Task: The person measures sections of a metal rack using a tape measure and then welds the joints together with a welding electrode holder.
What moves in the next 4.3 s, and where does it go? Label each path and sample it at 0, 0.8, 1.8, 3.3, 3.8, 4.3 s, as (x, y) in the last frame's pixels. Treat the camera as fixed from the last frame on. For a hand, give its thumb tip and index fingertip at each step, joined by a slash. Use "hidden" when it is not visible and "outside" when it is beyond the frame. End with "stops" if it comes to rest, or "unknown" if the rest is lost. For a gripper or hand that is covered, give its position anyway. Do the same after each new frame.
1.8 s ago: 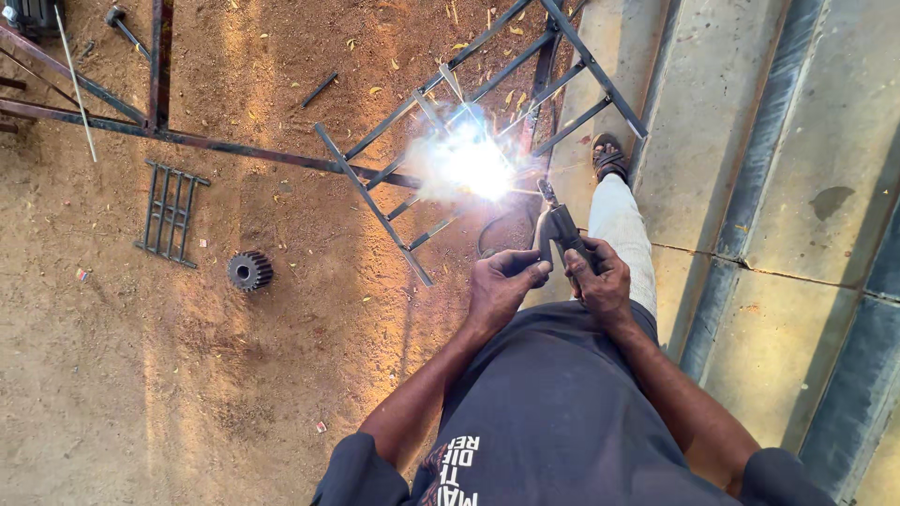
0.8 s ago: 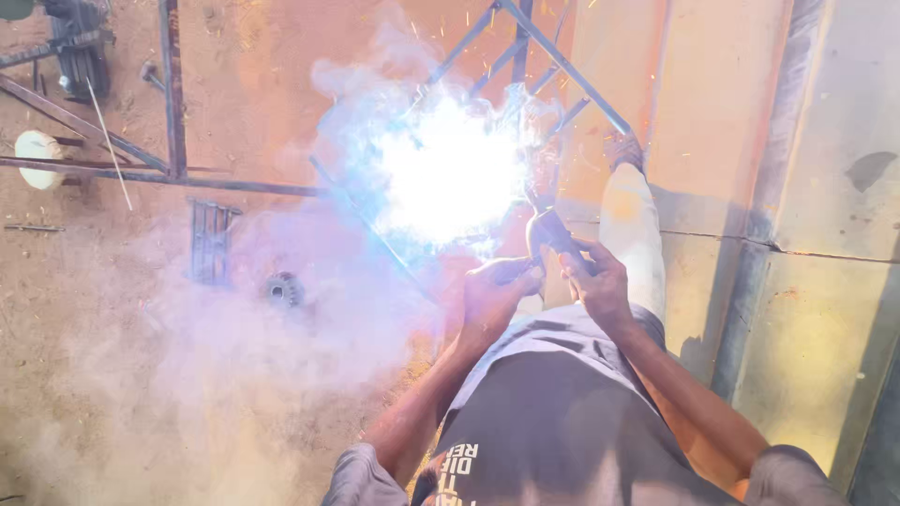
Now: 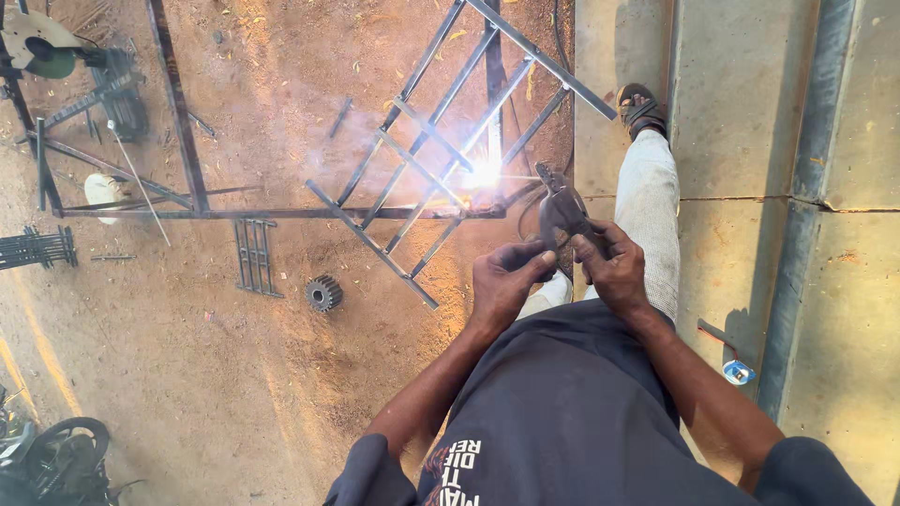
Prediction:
black welding electrode holder: (564, 211) (565, 208) (519, 183) (428, 190) (434, 184) (433, 183)
left hand: (549, 256)/(544, 245) (551, 253)/(546, 244) (505, 235)/(501, 218) (457, 208)/(467, 204) stops
right hand: (578, 240)/(581, 224) (580, 236)/(581, 224) (538, 216)/(543, 198) (444, 208)/(416, 184) (445, 203)/(420, 179) (446, 203)/(425, 179)

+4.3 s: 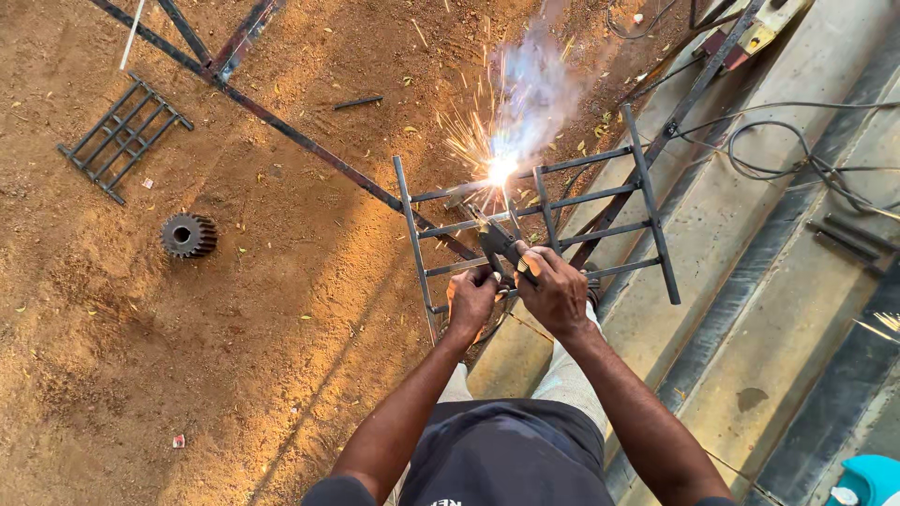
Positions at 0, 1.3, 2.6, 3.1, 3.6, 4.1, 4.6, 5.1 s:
black welding electrode holder: (501, 246) (524, 236) (533, 233) (533, 232) (534, 231) (547, 312) (776, 316) (744, 170)
left hand: (496, 274)/(503, 275) (518, 267)/(521, 266) (527, 266)/(529, 263) (528, 266)/(530, 265) (527, 261)/(526, 258) (533, 329)/(531, 316) (471, 354)/(470, 347) (461, 373)/(452, 371)
right hand: (517, 274)/(521, 245) (542, 262)/(549, 235) (548, 258)/(556, 233) (549, 258)/(556, 232) (550, 258)/(562, 233) (561, 318)/(565, 300) (731, 326)/(764, 324) (696, 184)/(731, 167)

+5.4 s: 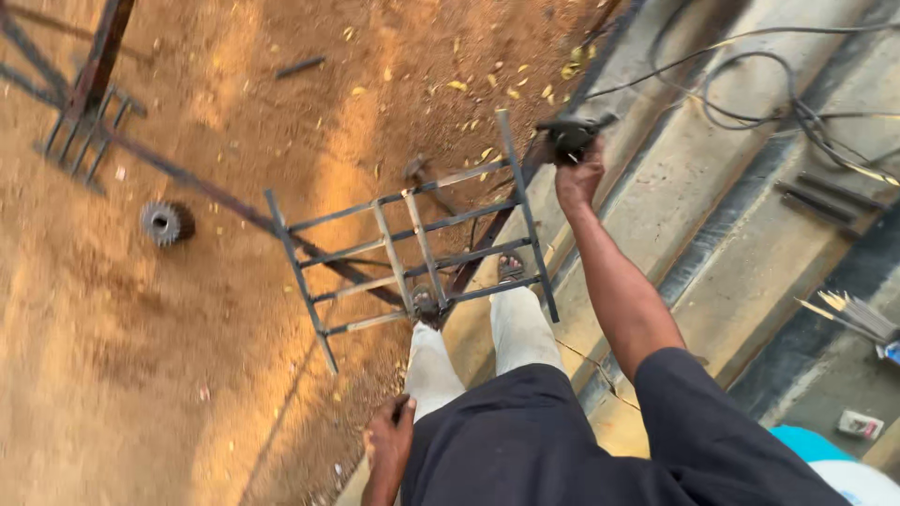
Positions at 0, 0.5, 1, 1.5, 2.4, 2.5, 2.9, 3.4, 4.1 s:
large metal bar rack: (415, 245) (415, 245) (421, 239) (418, 244) (387, 219) (371, 222) (376, 304) (399, 256) (403, 244)
left hand: (410, 402)/(404, 397) (391, 331)/(381, 311) (402, 311)/(404, 291) (396, 309)/(396, 300) (324, 239)/(315, 227) (302, 231)/(291, 226) (312, 296)/(306, 301) (342, 241)/(333, 249) (337, 215)/(338, 208)
right hand: (557, 139)/(582, 112) (583, 214)/(582, 194) (495, 287)/(498, 269) (492, 280)/(496, 275) (457, 205)/(477, 195) (447, 197)/(480, 187) (475, 263)/(503, 239) (454, 209)/(477, 188) (428, 180)/(450, 170)

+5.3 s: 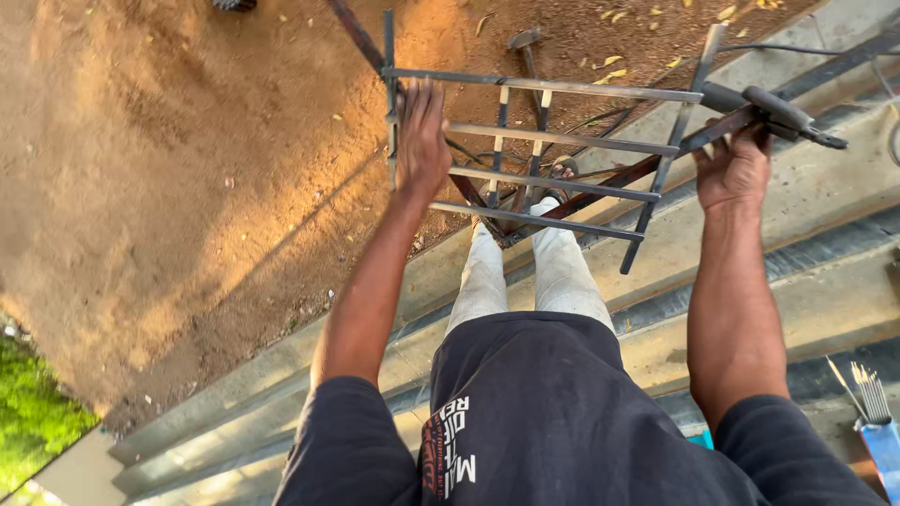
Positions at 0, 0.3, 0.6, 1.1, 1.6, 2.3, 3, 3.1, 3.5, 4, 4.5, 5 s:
black welding electrode holder: (771, 115) (771, 113) (805, 199) (633, 290) (450, 216) (438, 204) (436, 210) (434, 210) (451, 210) (437, 213) stops
large metal bar rack: (532, 152) (529, 129) stops
left hand: (434, 110)/(443, 78) (463, 237)/(463, 221) (488, 280)/(487, 269) (535, 303)/(536, 286) (458, 255)/(478, 237) (456, 233)/(459, 225) (451, 236)/(455, 227) (449, 236)/(454, 227) (487, 246)/(474, 225) (450, 237)/(456, 228) stops
right hand: (748, 104)/(763, 86) (766, 93)/(771, 78) (844, 178)/(818, 167) (669, 289)/(636, 265) (458, 237)/(477, 185) (449, 233)/(459, 178) (443, 241)/(448, 187) (443, 241)/(446, 186) (458, 243)/(452, 195) (448, 239)/(452, 183) stops

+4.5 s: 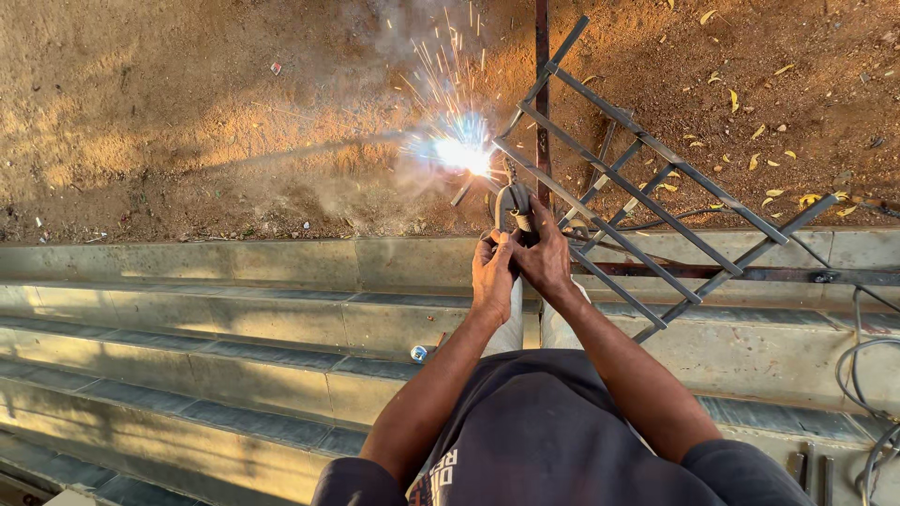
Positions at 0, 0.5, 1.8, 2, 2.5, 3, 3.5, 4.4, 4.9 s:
black welding electrode holder: (515, 208) (514, 206) (535, 178) (534, 178) (535, 180) (548, 180) (555, 142) stops
left hand: (503, 236)/(509, 232) (505, 235)/(509, 231) (518, 208)/(518, 204) (519, 209)/(522, 204) (518, 211)/(518, 206) (532, 214)/(532, 202) (543, 169)/(540, 168) stops
right hand: (505, 237)/(535, 194) (505, 234)/(533, 194) (510, 201)/(552, 171) (511, 205)/(541, 188) (512, 205)/(539, 185) (520, 206)/(567, 177) (531, 162)/(573, 146) stops

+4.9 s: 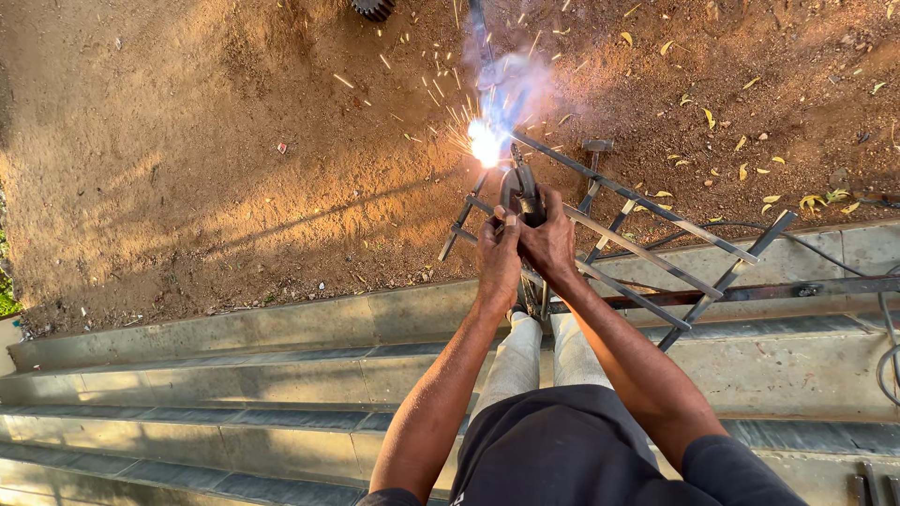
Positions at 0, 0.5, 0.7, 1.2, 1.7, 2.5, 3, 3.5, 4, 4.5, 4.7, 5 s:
black welding electrode holder: (520, 188) (529, 172) (535, 163) (538, 161) (537, 165) (540, 162) (567, 171) (611, 256) (713, 386) (699, 314) (702, 309) (707, 298)
left hand: (511, 217)/(512, 214) (522, 207)/(517, 200) (529, 194)/(524, 190) (531, 190)/(527, 186) (529, 194)/(523, 188) (523, 204)/(523, 199) (541, 217)/(540, 208) (565, 287)/(574, 272) (564, 338)/(575, 317) (664, 346)/(668, 329) (675, 337)/(675, 323) (683, 329)/(681, 314)
right hand: (500, 214)/(536, 191) (511, 200)/(544, 179) (514, 186)/(550, 164) (516, 184)/(554, 161) (514, 186)/(553, 163) (517, 181)/(552, 161) (543, 188)/(582, 171) (600, 278)/(639, 260) (680, 399)/(725, 388) (681, 350)/(731, 330) (685, 335)/(729, 319) (692, 327)/(733, 312)

